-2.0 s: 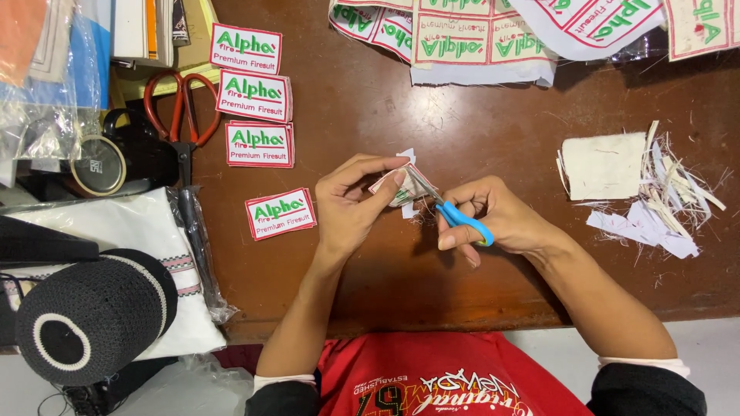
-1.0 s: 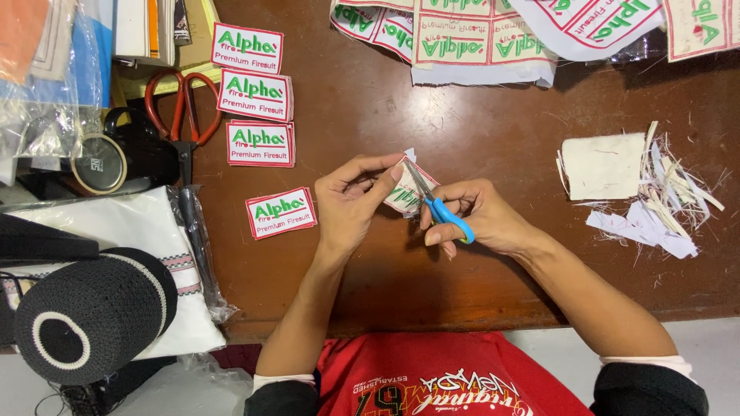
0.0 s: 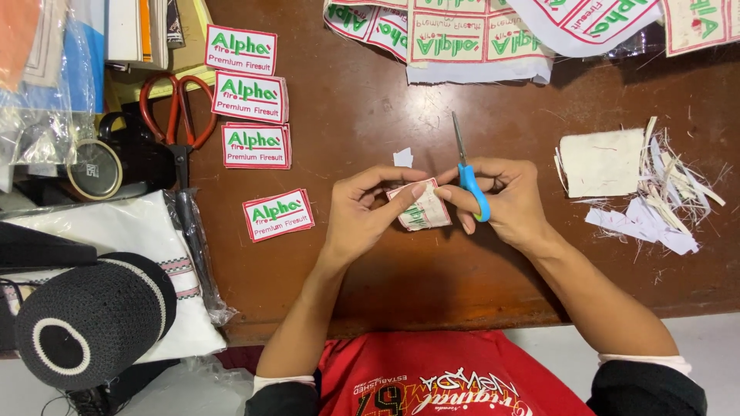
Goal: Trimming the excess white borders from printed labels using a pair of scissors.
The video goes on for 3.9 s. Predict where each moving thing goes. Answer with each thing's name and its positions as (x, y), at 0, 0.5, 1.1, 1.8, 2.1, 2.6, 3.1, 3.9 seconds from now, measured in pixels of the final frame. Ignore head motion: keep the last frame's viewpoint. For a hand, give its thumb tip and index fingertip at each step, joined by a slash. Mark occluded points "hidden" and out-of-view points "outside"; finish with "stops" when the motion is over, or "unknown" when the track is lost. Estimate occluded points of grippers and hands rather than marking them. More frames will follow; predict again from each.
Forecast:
blue-handled scissors: (467, 176) (464, 181) (469, 178) (465, 186) (465, 184) (457, 214) (448, 210) (477, 175)
Alpha label with cream backing: (420, 205) (434, 199) (434, 196) (433, 196) (433, 200) (415, 183) (413, 181) (428, 195)
left hand: (427, 192)/(423, 175) (431, 185)/(432, 186) (428, 184)/(426, 184) (428, 187)/(428, 184) (427, 195)/(426, 187) (405, 178)/(404, 169) (403, 179)/(402, 169) (424, 193)/(420, 183)
right hand: (437, 194)/(439, 180) (439, 197)/(442, 189) (443, 193)/(446, 185) (437, 198)/(440, 189) (437, 198)/(440, 189) (442, 257)/(448, 242) (432, 248)/(443, 239) (445, 200)/(450, 179)

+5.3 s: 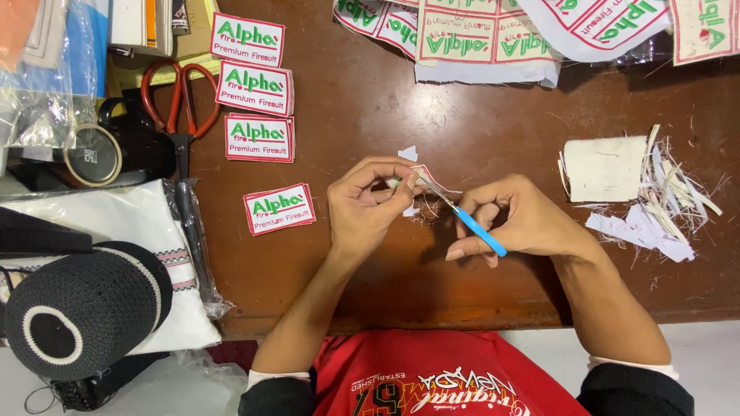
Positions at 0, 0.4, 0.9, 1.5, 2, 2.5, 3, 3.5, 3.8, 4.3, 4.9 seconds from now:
blue-handled scissors: (465, 216) (480, 189) (473, 193) (472, 194) (473, 190) (464, 219) (462, 213) (461, 211) (465, 211) (484, 167) (474, 179)
Alpha label with cream backing: (421, 180) (439, 195) (441, 193) (440, 195) (439, 193) (420, 180) (419, 180) (419, 178) (418, 178) (441, 180) (432, 195)
left hand: (415, 180)/(414, 173) (439, 200)/(436, 190) (439, 201)/(436, 190) (438, 202)/(435, 192) (436, 196)/(436, 187) (414, 183)/(413, 176) (414, 184)/(413, 178) (416, 183)/(414, 178) (409, 180)/(411, 174) (425, 185)/(427, 181) (441, 194)/(434, 159)
right hand: (452, 260)/(461, 248) (448, 205)/(452, 189) (445, 201)/(450, 197) (446, 200)/(451, 197) (445, 200)/(450, 196) (456, 263)/(463, 245) (454, 259)/(460, 243) (452, 254)/(459, 240) (457, 256)/(460, 239) (459, 188)/(463, 181) (452, 201)/(457, 195)

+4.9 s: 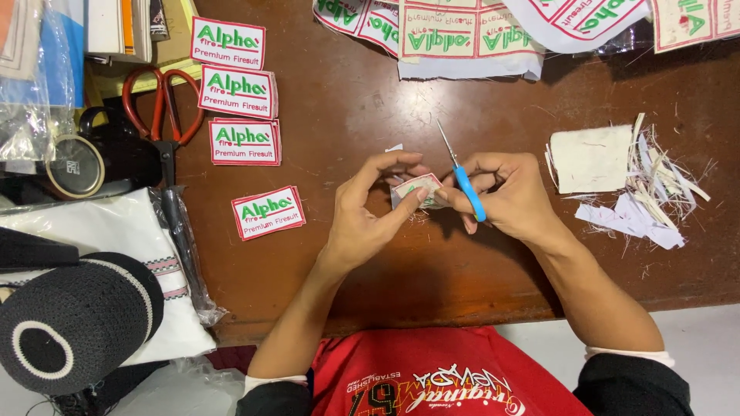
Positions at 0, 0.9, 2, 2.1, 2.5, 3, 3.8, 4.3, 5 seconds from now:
blue-handled scissors: (460, 174) (438, 207) (464, 177) (463, 178) (457, 188) (452, 193) (463, 179) (453, 218) (451, 213)
Alpha label with cream backing: (419, 192) (423, 164) (425, 204) (426, 205) (428, 193) (429, 194) (424, 203) (387, 195) (385, 198)
left hand: (427, 191)/(418, 156) (397, 174)/(390, 152) (423, 190)/(421, 167) (423, 193)/(423, 178) (434, 191)/(432, 182) (430, 187)/(427, 189) (426, 196)/(422, 176) (393, 183)/(381, 154) (394, 181)/(379, 150)
right hand: (439, 198)/(443, 191) (426, 245)/(430, 234) (440, 200)/(443, 189) (440, 203)/(440, 192) (433, 200)/(442, 197) (432, 198)/(446, 203) (436, 198)/(440, 194) (447, 262)/(447, 248) (445, 255)/(449, 244)

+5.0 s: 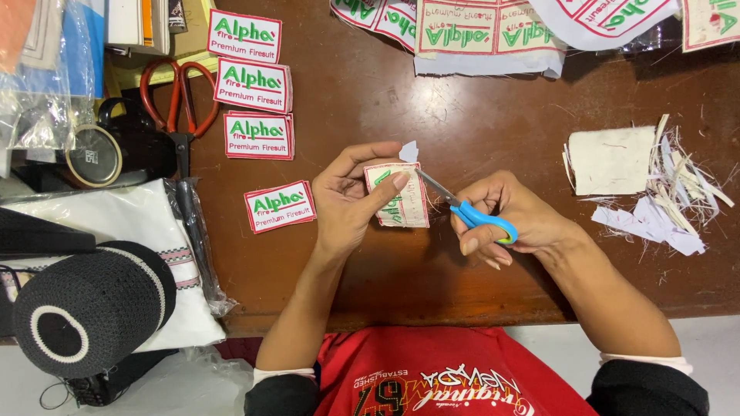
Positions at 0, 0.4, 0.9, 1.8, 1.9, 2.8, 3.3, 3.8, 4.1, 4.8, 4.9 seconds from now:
blue-handled scissors: (465, 211) (465, 217) (461, 213) (482, 162) (484, 156) (467, 199) (455, 201) (455, 204) (452, 201) (486, 168) (484, 169)
Alpha label with cream backing: (398, 194) (398, 192) (406, 191) (417, 172) (420, 170) (415, 170) (418, 161) (420, 166) (423, 169) (414, 164) (414, 163)
left hand: (407, 177)/(393, 145) (405, 176)/(393, 146) (410, 180)/(396, 148) (392, 166)/(378, 136) (396, 168)/(380, 137) (404, 168)/(397, 152) (407, 172)/(398, 160) (407, 169)/(398, 156) (413, 171)/(403, 155) (399, 163)/(390, 146) (399, 162)/(390, 145)
right hand: (457, 253)/(462, 242) (457, 260)/(460, 244) (454, 253)/(454, 242) (450, 186)/(450, 149) (454, 174)/(454, 153) (451, 235)/(459, 216) (443, 235)/(452, 225) (443, 242)/(449, 227) (441, 239)/(449, 226) (470, 200)/(468, 191) (469, 200)/(468, 191)

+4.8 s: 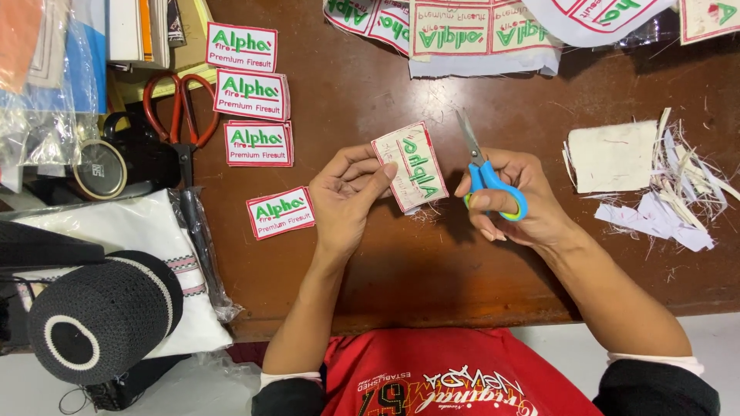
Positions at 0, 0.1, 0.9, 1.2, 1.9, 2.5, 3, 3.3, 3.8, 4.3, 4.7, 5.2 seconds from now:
blue-handled scissors: (481, 169) (479, 170) (494, 144) (469, 168) (481, 160) (492, 145) (484, 151) (480, 180) (457, 192) (457, 187) (454, 179) (450, 181)
Alpha label with cream backing: (409, 166) (410, 166) (409, 162) (399, 153) (422, 223) (409, 277) (411, 255) (413, 158) (413, 155) (416, 165) (415, 163) (410, 160)
left hand: (395, 166)/(385, 150) (394, 165)/(385, 149) (389, 163)/(380, 147) (377, 159)/(370, 142) (449, 225)/(450, 205) (407, 328)/(423, 263) (409, 264)/(409, 260) (408, 154)/(410, 143) (418, 151)/(412, 129) (424, 157)/(423, 135) (415, 157)/(414, 142) (412, 153)/(412, 138)
right hand: (466, 201)/(464, 193) (465, 201)/(465, 192) (471, 161)/(469, 164) (449, 192)/(449, 176) (450, 183)/(457, 177) (462, 166)/(469, 165) (455, 171)/(460, 171) (450, 216)/(457, 205) (448, 228)/(446, 220) (455, 219)/(446, 215) (462, 201)/(444, 211) (453, 206)/(443, 211)

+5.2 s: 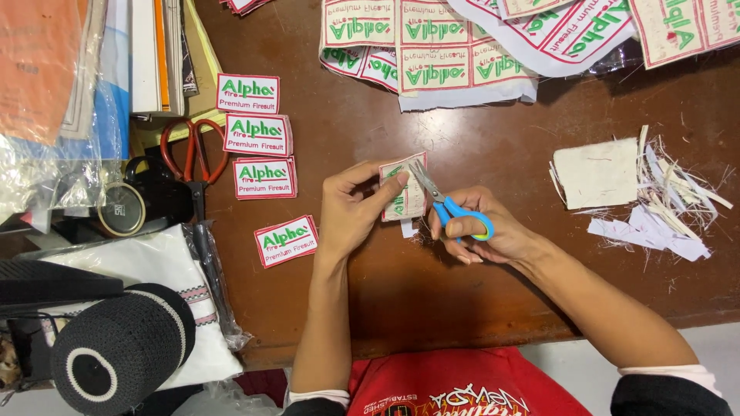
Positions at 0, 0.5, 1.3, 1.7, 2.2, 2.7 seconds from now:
blue-handled scissors: (443, 205) (442, 201) (438, 214) (469, 170) (483, 180) (483, 186)
Alpha label with cream backing: (404, 187) (401, 185) (410, 179) (420, 195) (448, 177) (452, 178)
left hand: (405, 181)/(404, 167) (399, 177)/(404, 167) (412, 170)/(404, 159) (430, 186)/(423, 171) (443, 181)/(438, 173) (443, 179)/(444, 176)
right hand: (447, 228)/(438, 233) (442, 220)/(436, 227) (425, 247)/(430, 235) (442, 186)/(443, 170) (454, 190)/(458, 183) (454, 191)/(460, 183)

